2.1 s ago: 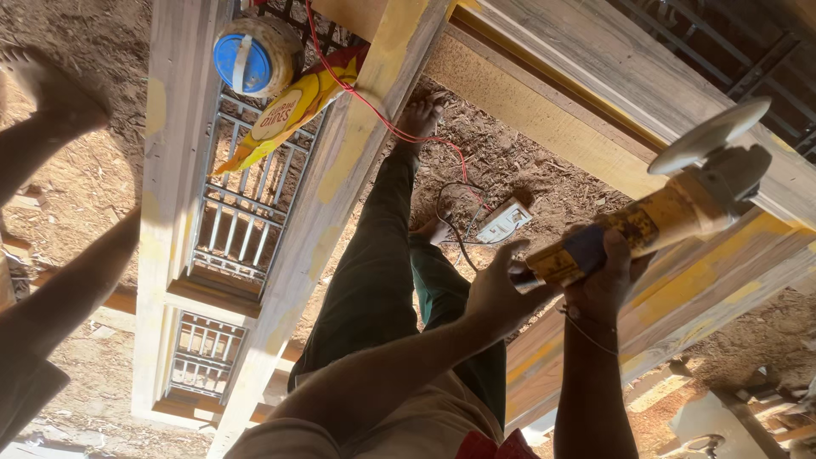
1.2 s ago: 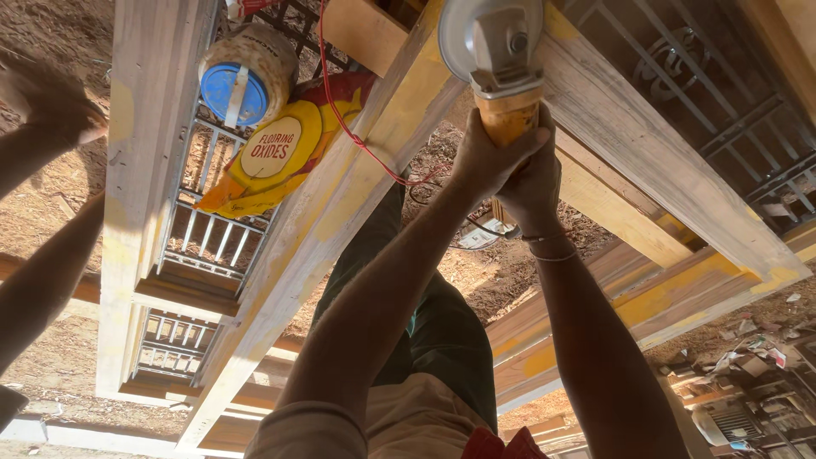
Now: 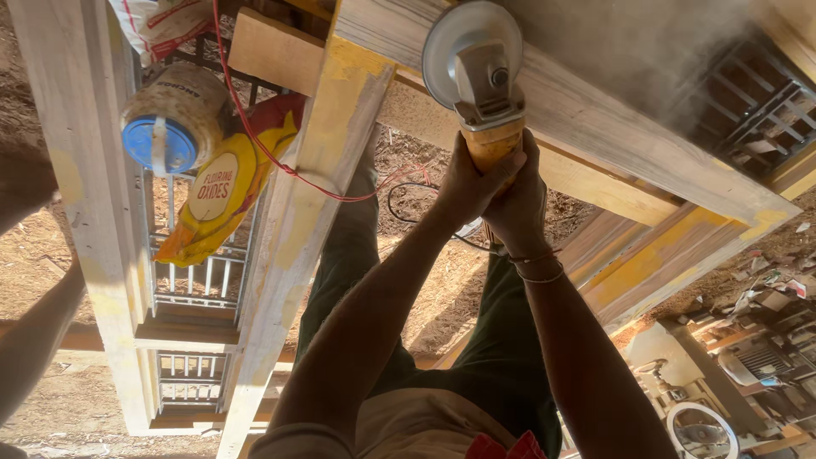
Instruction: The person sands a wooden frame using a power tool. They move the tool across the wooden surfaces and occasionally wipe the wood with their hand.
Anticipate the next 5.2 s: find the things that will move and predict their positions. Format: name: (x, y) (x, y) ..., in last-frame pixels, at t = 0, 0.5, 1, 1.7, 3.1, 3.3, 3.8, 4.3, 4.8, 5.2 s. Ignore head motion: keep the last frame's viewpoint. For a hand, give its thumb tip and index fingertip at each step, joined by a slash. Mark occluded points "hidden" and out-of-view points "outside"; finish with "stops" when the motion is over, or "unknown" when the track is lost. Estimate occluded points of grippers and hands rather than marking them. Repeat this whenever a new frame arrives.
yellow angle grinder with sanding disc: (491, 125) (664, 221) (780, 279) (787, 273) (747, 317) (704, 338) (739, 315) (779, 289) (682, 354) (649, 378)
left hand: (520, 160)/(489, 130) (690, 249)/(658, 211) (793, 305)/(760, 268) (794, 296)/(762, 270) (757, 339)/(731, 307) (720, 363)/(697, 332) (750, 335)/(725, 302) (791, 309)/(755, 273) (691, 375)/(669, 344) (656, 397)/(637, 367)
right hand: (467, 177)/(523, 124) (638, 245)/(688, 216) (767, 299)/(776, 281) (766, 298)/(778, 289) (738, 335)/(734, 325) (695, 352)/(685, 343) (732, 326)/(722, 318) (770, 307)/(768, 300) (681, 369)/(668, 358) (658, 393)/(636, 377)

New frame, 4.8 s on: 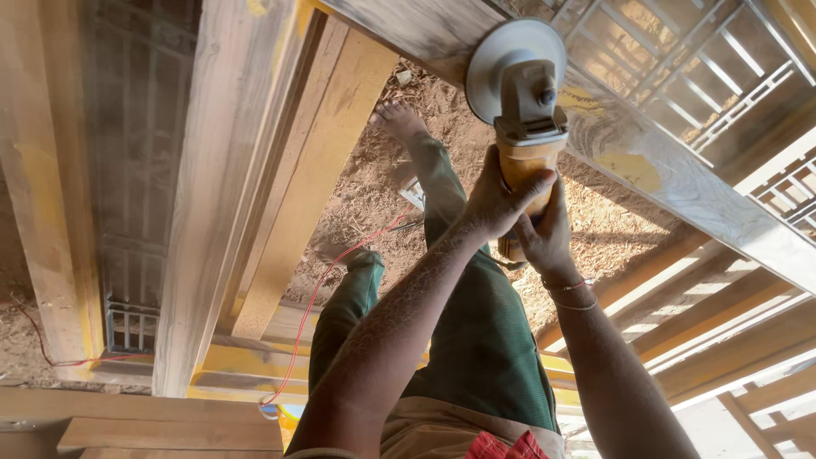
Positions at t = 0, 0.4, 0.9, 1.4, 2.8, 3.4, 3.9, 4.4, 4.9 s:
yellow angle grinder with sanding disc: (528, 150) (606, 177) (379, 56) (286, 116) (132, 381) (126, 345) (255, 131) (392, 103) (558, 191)
left hand: (549, 179)/(518, 146) (630, 205)/(591, 170) (393, 80)/(376, 65) (295, 135)/(298, 118) (133, 397)/(147, 365) (138, 355)/(166, 319) (261, 147)/(269, 121) (412, 114)/(391, 82) (585, 223)/(550, 188)
right hand: (511, 209)/(538, 167) (587, 227)/(601, 189) (379, 127)/(410, 70) (303, 183)/(323, 113) (162, 409)/(140, 376) (142, 381)/(127, 338) (291, 188)/(276, 126) (408, 164)/(426, 98) (544, 246)/(568, 203)

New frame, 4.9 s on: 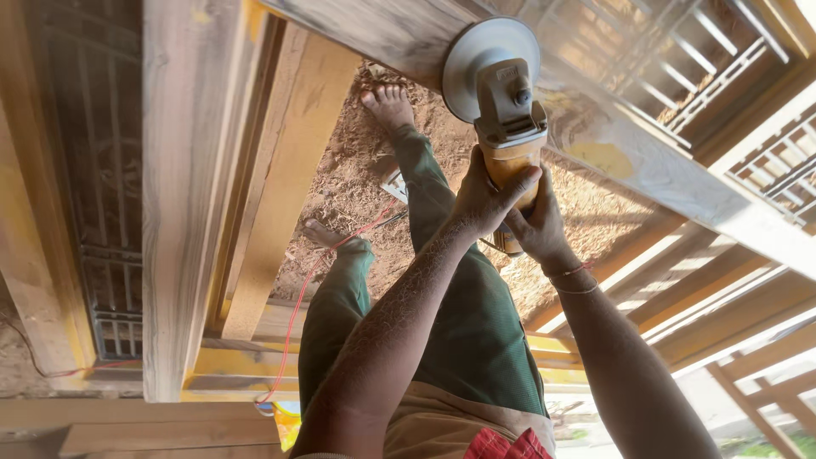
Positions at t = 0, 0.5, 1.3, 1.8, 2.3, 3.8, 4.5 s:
yellow angle grinder with sanding disc: (510, 145) (667, 204) (578, 143) (649, 106) (734, 195) (572, 120) outside
left hand: (534, 174)/(504, 145) (688, 235)/(646, 201) (603, 175)/(559, 142) (680, 132)/(627, 109) (758, 221)/(706, 191) (592, 148)/(551, 118) outside
right hand: (499, 203)/(524, 159) (647, 246)/(651, 221) (561, 201)/(593, 160) (627, 160)/(657, 126) (714, 230)/(715, 211) (554, 175)/(575, 137) (283, 50)/outside

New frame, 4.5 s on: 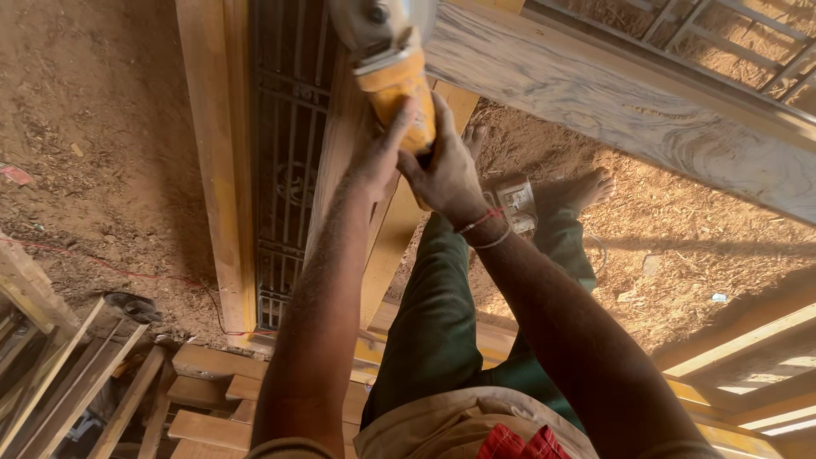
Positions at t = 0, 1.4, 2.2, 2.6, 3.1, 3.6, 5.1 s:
yellow angle grinder with sanding disc: (393, 77) outside outside (798, 234) (533, 175) (323, 107) (358, 76)
left hand: (404, 110)/(400, 90) outside outside outside/(759, 227) (552, 206)/(522, 170) (326, 138)/(336, 109) (360, 99)/(376, 84)
right hand: (398, 153)/(434, 92) outside outside (758, 284)/(788, 250) (501, 229)/(540, 187) (334, 172)/(364, 118) (374, 143)/(402, 83)

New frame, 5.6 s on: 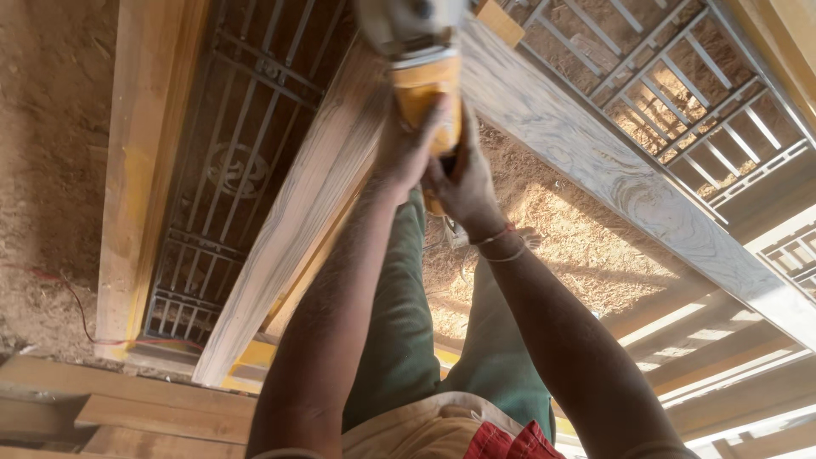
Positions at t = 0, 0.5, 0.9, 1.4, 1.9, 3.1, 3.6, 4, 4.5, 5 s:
yellow angle grinder with sanding disc: (426, 82) (544, 152) (671, 202) (724, 248) (599, 188) (261, 271) (214, 324) (296, 218) (458, 53) (559, 138)
left hand: (446, 104)/(430, 85) (566, 177)/(532, 150) (688, 233)/(644, 203) (550, 45)/outside (581, 242)/(541, 207) (263, 290)/(268, 273) (231, 331)/(241, 309) (309, 237)/(315, 210) (477, 66)/(455, 53) (589, 167)/(549, 141)
right hand: (428, 158)/(463, 107) (530, 209)/(564, 167) (644, 242)/(661, 218) (709, 269)/(714, 254) (575, 229)/(594, 201) (290, 306)/(282, 262) (253, 346)/(242, 303) (326, 255)/(320, 203) (463, 117)/(470, 60) (558, 195)/(572, 151)

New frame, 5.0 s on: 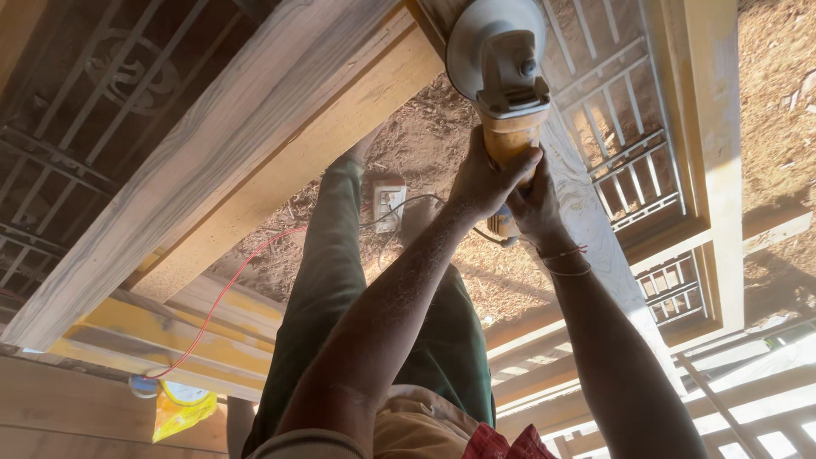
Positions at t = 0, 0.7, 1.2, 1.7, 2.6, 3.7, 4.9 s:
yellow angle grinder with sanding disc: (511, 124) (628, 286) (696, 340) (676, 317) (419, 97) (145, 268) (493, 68)
left hand: (534, 155)/(499, 126) (649, 319)/(616, 285) (715, 373)/(684, 334) (684, 345)/(646, 309) (442, 126)/(405, 92) (163, 286)/(173, 252) (529, 94)/(489, 63)
right hand: (498, 178)/(517, 140) (615, 325)/(625, 294) (677, 370)/(673, 345) (653, 341)/(651, 319) (411, 160)/(451, 112) (178, 315)/(180, 254) (498, 134)/(508, 76)

